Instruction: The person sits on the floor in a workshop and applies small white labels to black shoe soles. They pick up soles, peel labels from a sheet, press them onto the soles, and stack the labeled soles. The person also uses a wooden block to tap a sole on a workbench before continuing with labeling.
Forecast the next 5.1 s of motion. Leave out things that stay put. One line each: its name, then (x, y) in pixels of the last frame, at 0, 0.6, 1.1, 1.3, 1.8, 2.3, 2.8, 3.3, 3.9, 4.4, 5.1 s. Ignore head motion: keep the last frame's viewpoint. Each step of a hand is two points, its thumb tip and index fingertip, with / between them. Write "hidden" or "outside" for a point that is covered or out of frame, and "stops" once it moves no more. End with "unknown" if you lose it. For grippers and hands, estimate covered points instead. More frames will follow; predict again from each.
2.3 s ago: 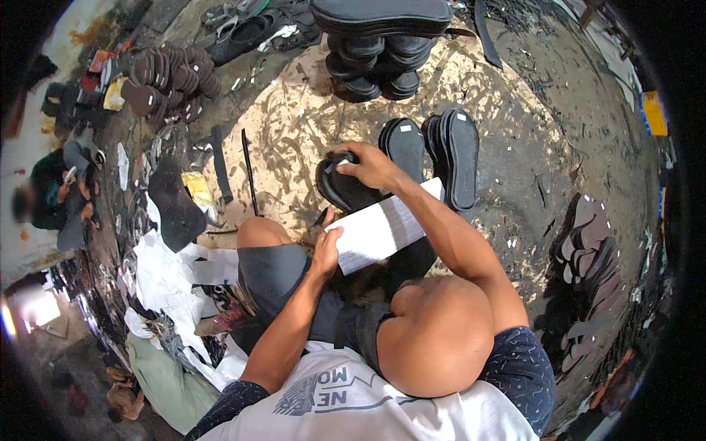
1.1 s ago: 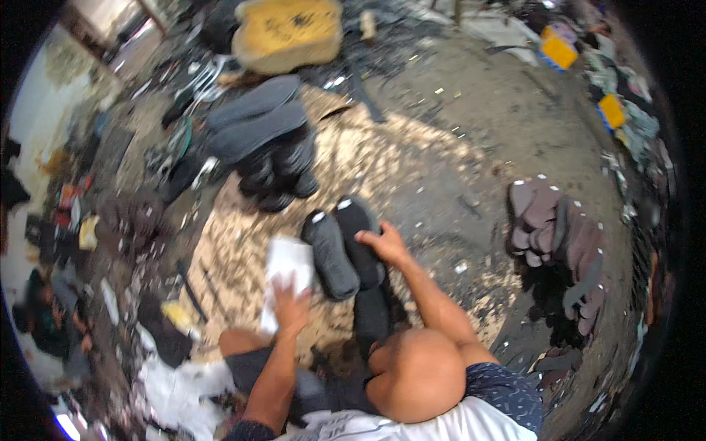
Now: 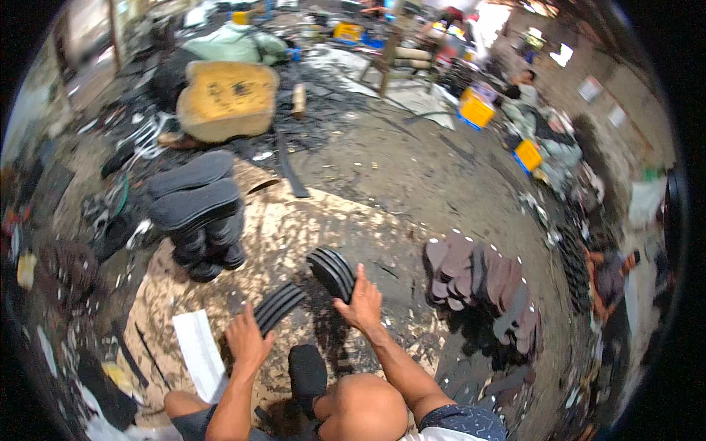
white label sheet: (200, 353) (200, 353) (200, 353) (200, 353) (200, 353) (200, 353) (200, 353) (200, 353) (205, 355) (203, 357) (246, 340)
stack of black soles: (276, 308) (139, 340) (119, 342) (117, 335) stops
stack of black soles: (332, 275) (188, 308) (127, 320) (126, 313) stops
stack of black soles: (190, 174) (190, 174) (190, 174) (190, 174) (160, 179) (163, 367) (212, 358) (222, 347) (220, 319) stops
stack of black soles: (195, 206) (195, 206) (195, 206) (195, 206) (237, 226) (230, 347) (266, 337) (284, 322) (277, 325) (263, 334) (245, 305)
left hand: (272, 335)/(245, 304) (139, 339)/(136, 350) (124, 333)/(112, 340) (126, 249)/(112, 246) (133, 182)/(132, 185) (126, 332)/(142, 322) (222, 340)/(199, 340) (242, 340)/(212, 328) (211, 352)/(184, 343) (203, 367)/(182, 357) (201, 339)/(240, 319)
right hand: (338, 301)/(363, 266) (179, 318)/(186, 292) (142, 318)/(144, 303) (213, 216)/(217, 206) (273, 223)/(277, 212) (254, 368)/(265, 358) (261, 342)/(268, 321) (289, 335)/(272, 335) (288, 317)/(300, 288) (260, 307)/(261, 285) (281, 312)/(268, 295)

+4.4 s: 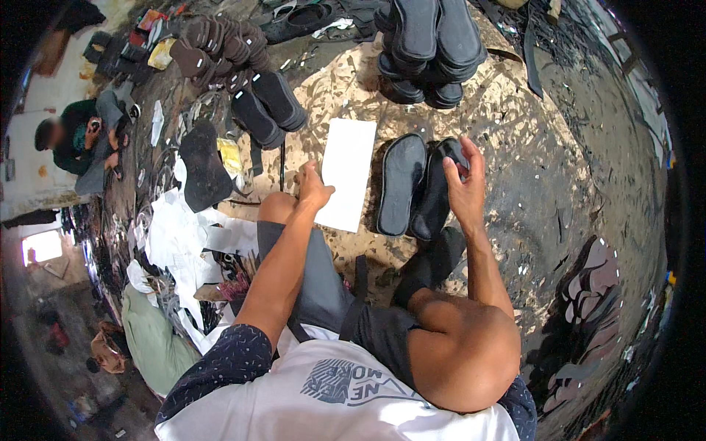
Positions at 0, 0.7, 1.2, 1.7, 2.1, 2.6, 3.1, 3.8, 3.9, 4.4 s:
white label sheet: (345, 174) (448, 188) (454, 193) (448, 184) (444, 182) (440, 180) (459, 219) (468, 247) (467, 246) (480, 223)
stack of black soles: (437, 190) (472, 150) (472, 150) (472, 150) (472, 150) (472, 150) (472, 150) (450, 179) (447, 179) (461, 167)
left hand: (335, 184)/(319, 164) (380, 154)/(426, 159) (403, 167)/(439, 180) (423, 185)/(436, 178) (438, 188)/(435, 176) (437, 192)/(436, 179) (441, 212)/(442, 207) (443, 250)/(452, 229) (442, 249)/(449, 231) (456, 224)/(460, 210)
right hand: (450, 161)/(465, 140) (476, 183)/(475, 155) (479, 184)/(481, 164) (455, 187)/(460, 179) (460, 186)/(464, 180) (455, 188)/(475, 163) (469, 155)/(487, 141) (460, 149)/(463, 157) (454, 152)/(462, 156) (473, 164)/(478, 150)

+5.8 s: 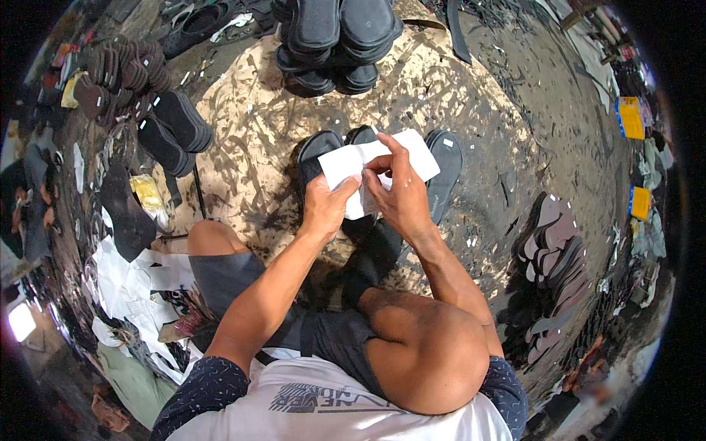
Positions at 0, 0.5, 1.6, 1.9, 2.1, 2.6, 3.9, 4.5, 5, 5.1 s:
white label sheet: (375, 171) (425, 189) (394, 224) (367, 179) (381, 172) (373, 170) (378, 209) (366, 229) (360, 202) (346, 180)
stack of black soles: (317, 160) (317, 160) (317, 160) (317, 160) (317, 160) (317, 160) (301, 171) (306, 180) (315, 155) (315, 155)
stack of black soles: (443, 174) (443, 174) (439, 160) (444, 169) stops
left hand: (357, 178)/(358, 168) (386, 208)/(362, 171) (363, 217)/(370, 208) (331, 167)/(336, 162) (341, 167)/(344, 154) (337, 170)/(338, 155) (344, 209)/(335, 208) (329, 229)/(320, 230) (309, 195)/(321, 191) (294, 183)/(307, 176)
right hand: (369, 174)/(380, 140) (369, 134)/(383, 109) (446, 145)/(452, 130) (404, 143)/(408, 129) (356, 167)/(358, 154) (356, 170)/(360, 150) (332, 134)/(344, 108) (338, 135)/(350, 131) (398, 120)/(405, 106) (405, 115)/(412, 98)

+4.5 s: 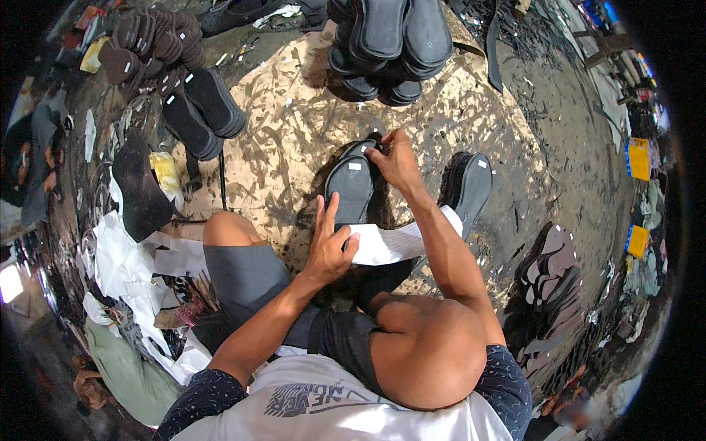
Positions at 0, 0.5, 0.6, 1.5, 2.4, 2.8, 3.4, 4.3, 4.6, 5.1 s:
white label sheet: (397, 241) (397, 215) (390, 192) (396, 157) (391, 216) (403, 225) (389, 224) (332, 230) stops
stack of black soles: (351, 187) (365, 164) (365, 164) (365, 164) (365, 164) (355, 180) (341, 187) (431, 154) (415, 150) (236, 107)
stack of black soles: (470, 193) (470, 193) (470, 193) (470, 193) (470, 193) (470, 193) (470, 193) (461, 190) (469, 191) (430, 176)
left hand: (355, 236)/(345, 236) (343, 201)/(353, 198) (332, 188)/(344, 182) (347, 177)/(348, 160) (343, 205)/(344, 205) (360, 218)/(356, 215) (345, 224)/(341, 219) (433, 187)/(400, 154) (413, 180)/(384, 139) (250, 136)/(232, 95)
right hand: (374, 146)/(384, 143) (432, 140)/(438, 127) (440, 137)/(448, 121) (358, 175)/(363, 143) (373, 149)/(384, 132) (378, 147)/(389, 129) (368, 149)/(375, 146) (459, 197)/(469, 197) (470, 198)/(490, 189) (431, 193)/(458, 162)

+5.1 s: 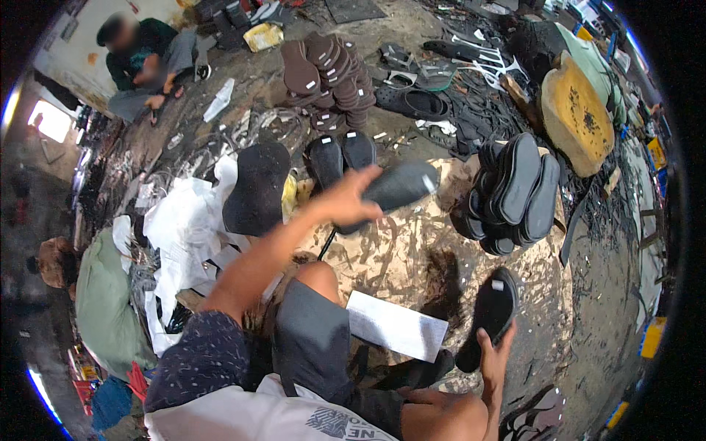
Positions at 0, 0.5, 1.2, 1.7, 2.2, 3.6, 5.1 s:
white label sheet: (397, 325) (397, 325) (397, 325) (397, 325) (397, 325) (457, 296) (450, 355)
stack of black soles: (388, 193) (333, 149) (342, 151) stops
stack of black soles: (489, 318) (351, 178) stops
stack of black soles: (513, 179) (513, 179) (522, 182) (497, 218) (467, 336) (443, 350) (448, 310)
stack of black soles: (542, 196) (542, 196) (540, 203) (550, 265) (525, 319) stops
left hand: (378, 219)/(378, 174) (323, 153)/(323, 134) (503, 193)/(478, 170) (471, 233)/(465, 226) (423, 346)/(427, 324) (451, 297)/(452, 285) (436, 353)/(438, 344)
right hand: (481, 330)/(509, 313) (352, 183)/(367, 185) (550, 218)/(548, 228) (541, 294)/(531, 291) (489, 322)/(492, 311) (477, 311)/(487, 300) (467, 280)/(484, 267)

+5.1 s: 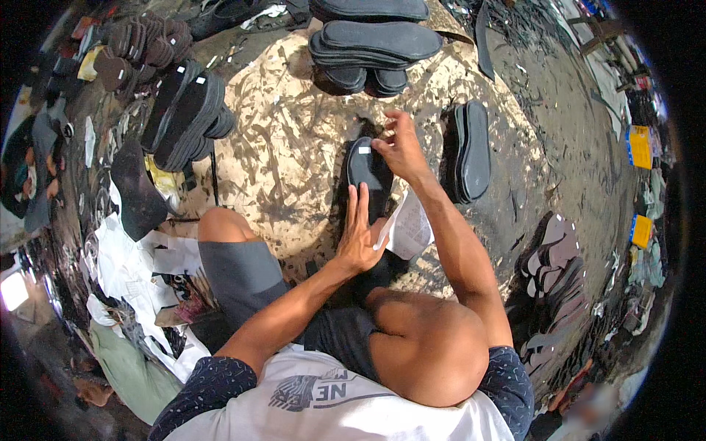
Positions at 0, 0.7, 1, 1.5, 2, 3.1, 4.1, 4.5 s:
white label sheet: (406, 226) (395, 225) (366, 184) (347, 160) (352, 163) (404, 230) (354, 217) (333, 225)
stack of black soles: (367, 179) (362, 172) (410, 135) (423, 151) (423, 151) (423, 151) (430, 151) (391, 141)
left hand: (386, 231)/(385, 220) (375, 223)/(378, 206) (332, 189)/(340, 177) (337, 173)/(333, 154) (334, 168)/(333, 155) (380, 222)/(378, 210) (322, 207)/(321, 202) (304, 207)/(285, 177)
right hand: (377, 137)/(388, 114) (375, 153)/(379, 143) (417, 121)/(419, 105) (348, 164)/(351, 154) (351, 168)/(355, 160) (373, 136)/(383, 115) (424, 127)/(446, 106) (389, 148)/(407, 102)

